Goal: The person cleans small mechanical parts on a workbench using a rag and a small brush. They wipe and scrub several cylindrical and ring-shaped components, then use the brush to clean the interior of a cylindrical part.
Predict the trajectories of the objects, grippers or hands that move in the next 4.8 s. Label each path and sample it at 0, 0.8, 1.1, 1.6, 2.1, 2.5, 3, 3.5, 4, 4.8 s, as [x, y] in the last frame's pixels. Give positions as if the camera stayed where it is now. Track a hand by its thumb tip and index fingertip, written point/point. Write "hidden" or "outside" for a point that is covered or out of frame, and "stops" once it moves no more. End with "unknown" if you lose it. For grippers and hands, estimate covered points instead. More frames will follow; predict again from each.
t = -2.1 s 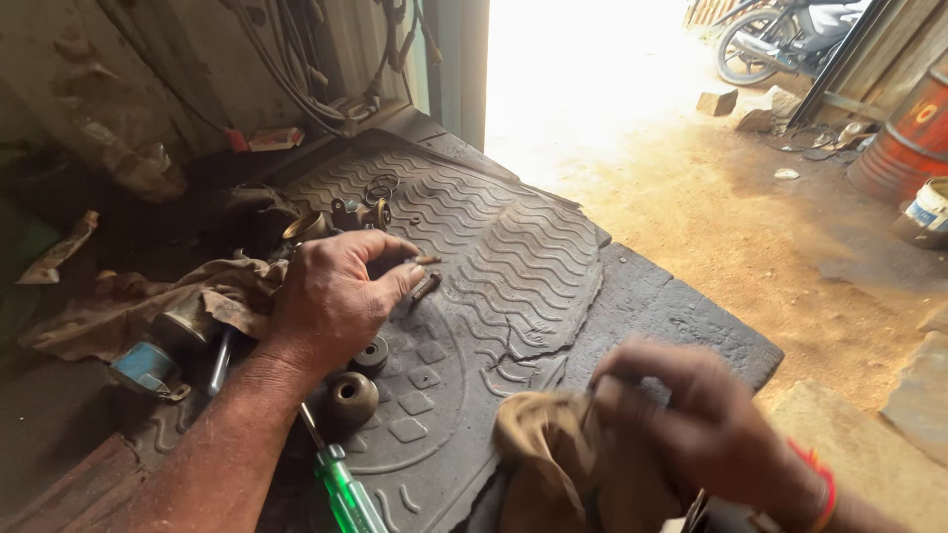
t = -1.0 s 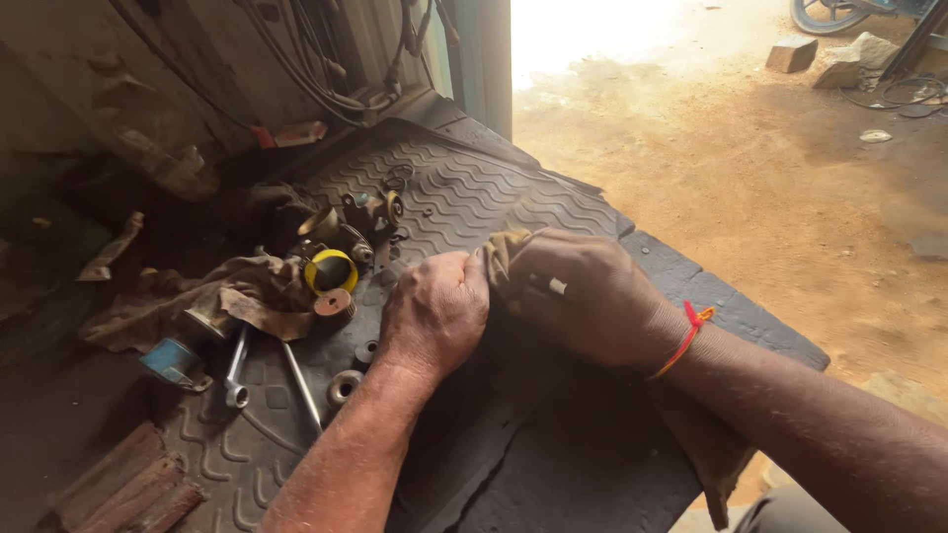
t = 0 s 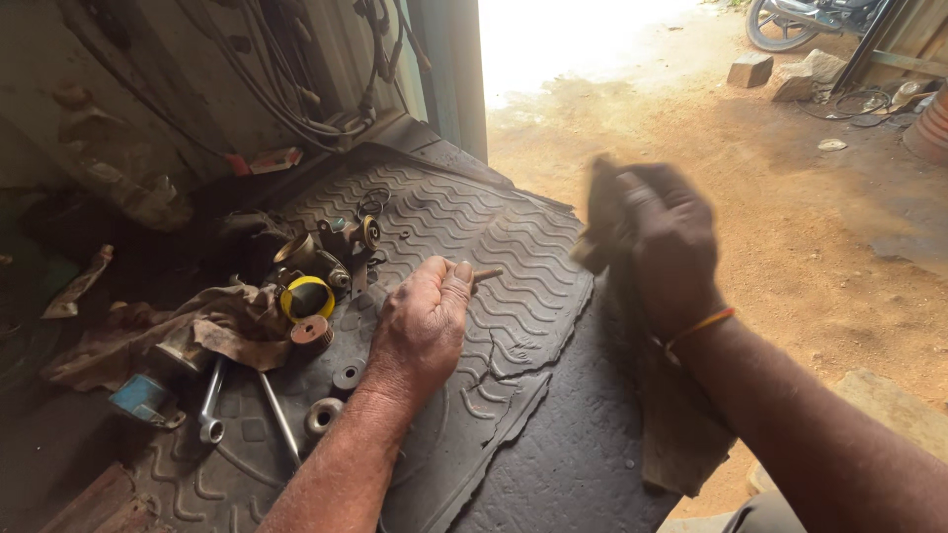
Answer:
brown cloth rag: [644, 341] [625, 342] [623, 339] [612, 385] [636, 404] [607, 388] stops
small tapered metal pin: [484, 275] [495, 300] stops
dark ring-shaped spacer: [348, 378] [348, 378] [348, 378] [348, 378] [348, 378] [348, 378] [444, 246] [512, 242] stops
hollow metal cylinder cup: [326, 417] [326, 417] [326, 417] [326, 417] [326, 417] [326, 417] [326, 417] [326, 417] [292, 423] [342, 336]
left hand: [464, 264]/[459, 290] [488, 308]/[479, 290] [495, 308]/[469, 262] [457, 223]/[550, 222] [380, 242]/[369, 211] [367, 397]/[328, 348] [461, 269]/[440, 259] [398, 344]/[359, 310] [303, 448]/[285, 426] [351, 361]/[340, 328]
right hand: [614, 184]/[588, 181] [576, 193]/[554, 187] [601, 182]/[576, 174] [484, 253]/[482, 233] [612, 340]/[594, 311] [589, 420]/[576, 365] [589, 415]/[574, 362] [590, 411]/[577, 363] [594, 413]/[577, 367] [606, 407]/[588, 376]

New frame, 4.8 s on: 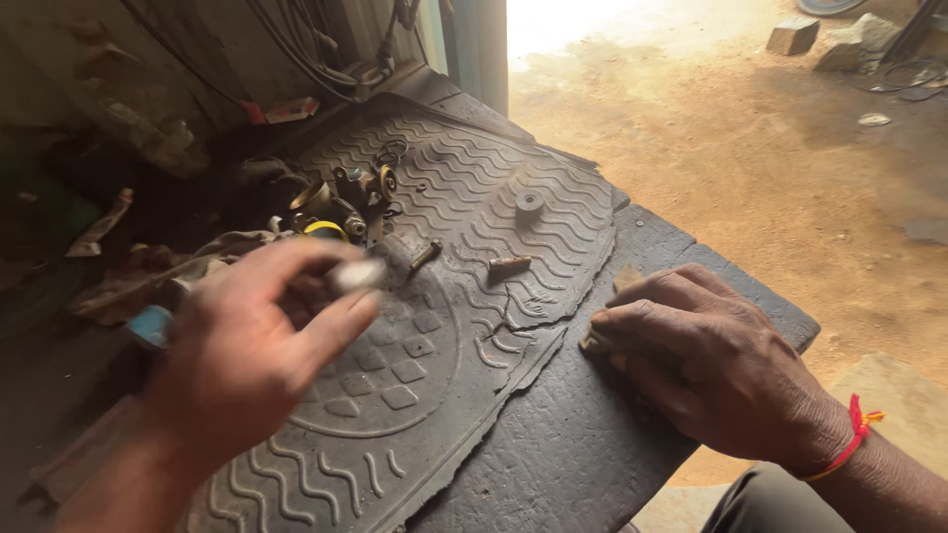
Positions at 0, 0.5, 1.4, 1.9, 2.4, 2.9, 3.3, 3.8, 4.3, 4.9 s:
brown cloth rag: [622, 348] [631, 348] [511, 338] [572, 365] [574, 364] [598, 334] [619, 283] [610, 264] [586, 272] [508, 297]
hollow metal cylinder cup: [353, 278] [421, 263] [405, 274] [396, 272] [406, 268] [412, 268] [416, 268] [416, 290] [428, 296] [440, 252]
left hand: [361, 304]/[350, 273] [409, 245]/[433, 257] [374, 236]/[428, 268] [376, 237]/[405, 268] [390, 223]/[415, 267] [401, 226]/[419, 275] [404, 220]/[423, 271] [409, 230]/[440, 277] [423, 242]/[442, 293] [447, 236]/[466, 225]
right hand: [615, 360]/[598, 329] [625, 329]/[612, 311] [528, 302]/[508, 289] [587, 346]/[569, 300] [571, 329]/[568, 294] [636, 287]/[622, 258] [648, 267]/[659, 221] [468, 291]/[466, 281] [465, 325]/[426, 296] [484, 267]/[456, 261]

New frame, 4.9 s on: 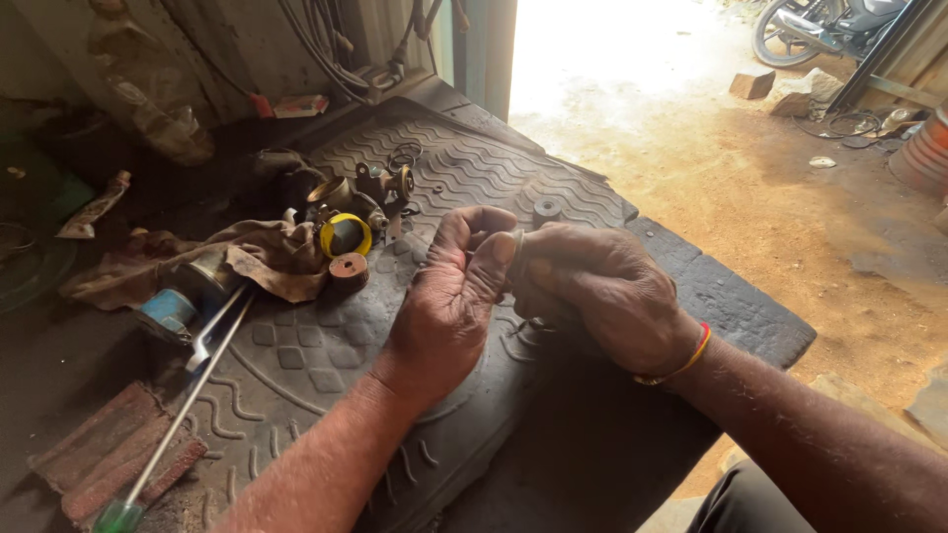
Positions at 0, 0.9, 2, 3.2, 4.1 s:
brown cloth rag: [555, 303] [546, 300] [643, 302] [401, 382] [345, 303]
hollow metal cylinder cup: [501, 255] [339, 175] [417, 245] [458, 254] [479, 317]
small dark-handled brush: hidden [275, 516] hidden hidden [574, 348]
left hand: [506, 241]/[519, 232] [303, 145]/[327, 152] [388, 212]/[419, 212] [449, 236]/[466, 227] [491, 353]/[502, 279]
right hand: [538, 273]/[509, 266] [552, 254]/[543, 247] [679, 266]/[651, 253] [347, 523]/[336, 495] [606, 361]/[595, 338]

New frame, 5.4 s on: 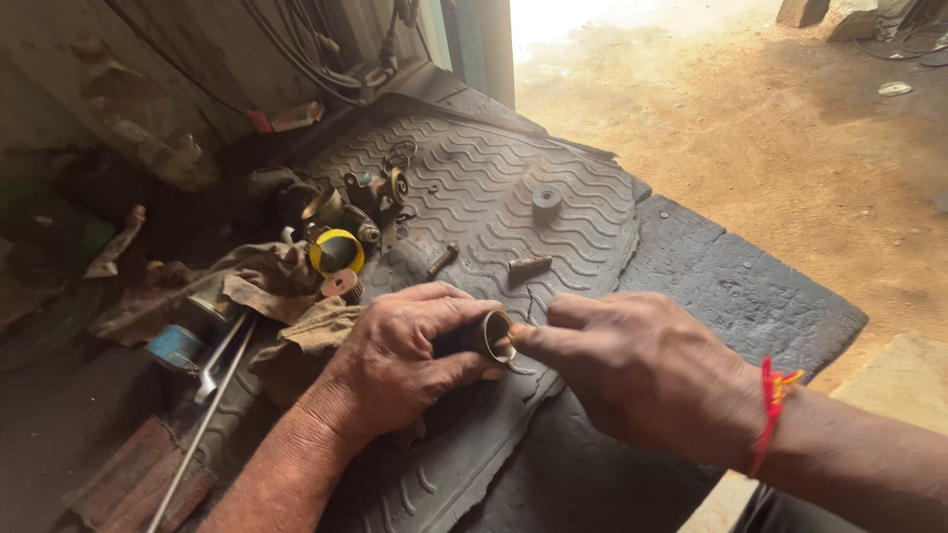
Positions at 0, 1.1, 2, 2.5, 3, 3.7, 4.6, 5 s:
hollow metal cylinder cup: [481, 336] [487, 331] [484, 334] [473, 337] [471, 331] [468, 326] [473, 324] [475, 315]
left hand: [491, 373]/[503, 314] [494, 369]/[501, 316] [497, 374]/[503, 323] [487, 372]/[493, 314] [483, 374]/[489, 330] [476, 357]/[495, 307] [484, 351]/[494, 309] [481, 349]/[493, 303]
right hand: [563, 361]/[510, 329] [593, 373]/[539, 338] [558, 388]/[513, 353] [547, 365]/[522, 347] [545, 377]/[516, 363] [529, 353]/[510, 341] [543, 334]/[526, 326] [538, 323]/[516, 318]

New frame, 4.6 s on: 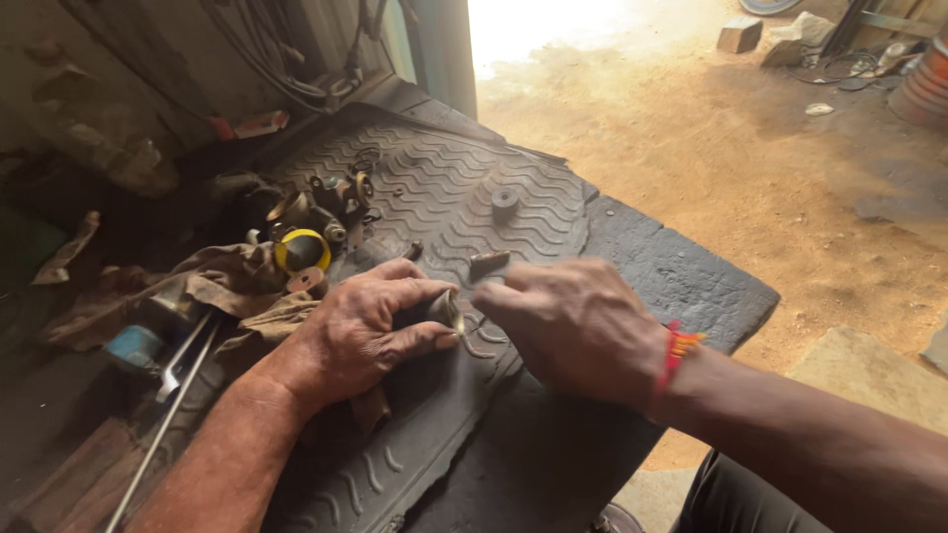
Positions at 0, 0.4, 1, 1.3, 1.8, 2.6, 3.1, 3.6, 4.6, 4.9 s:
hollow metal cylinder cup: [438, 311] [441, 303] [436, 290] [439, 292] [434, 295] [437, 298] [446, 290] [448, 280] [447, 290] [445, 293]
left hand: [449, 335]/[459, 297] [446, 334]/[458, 291] [439, 320]/[457, 270] [438, 299]/[445, 267] [431, 286]/[445, 262] [435, 281]/[453, 264] [446, 260]/[457, 258] [453, 259]/[460, 265] stops
right hand: [502, 316]/[487, 309] [498, 306]/[478, 302] [492, 293]/[493, 286] [492, 283]/[485, 267] [473, 286]/[461, 269] [464, 283]/[475, 276] [475, 282]/[491, 284] [485, 282]/[506, 288] [473, 281]/[495, 283] [469, 281]/[492, 282]

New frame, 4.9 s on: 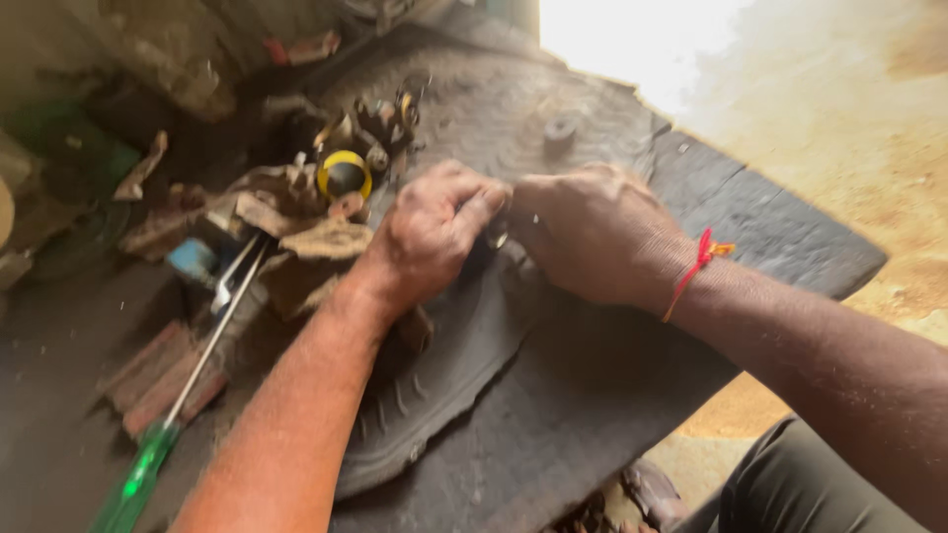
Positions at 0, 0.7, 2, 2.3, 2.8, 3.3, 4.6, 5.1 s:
hollow metal cylinder cup: [490, 231] [464, 219] [467, 213] [468, 209] [471, 209] [468, 214] [468, 209] [475, 209]
left hand: [500, 197]/[504, 203] [462, 182]/[469, 189] [459, 171]/[467, 183] [462, 167]/[463, 188] [464, 170]/[470, 184] [464, 168]/[466, 188] [470, 192]/[480, 181] [477, 179]/[483, 180]
right hand: [516, 219]/[540, 222] [483, 202]/[502, 195] [493, 201]/[498, 195] [493, 195]/[502, 187] [493, 188]/[505, 186] [498, 212]/[501, 203] [503, 192]/[517, 194] [501, 198]/[502, 194]

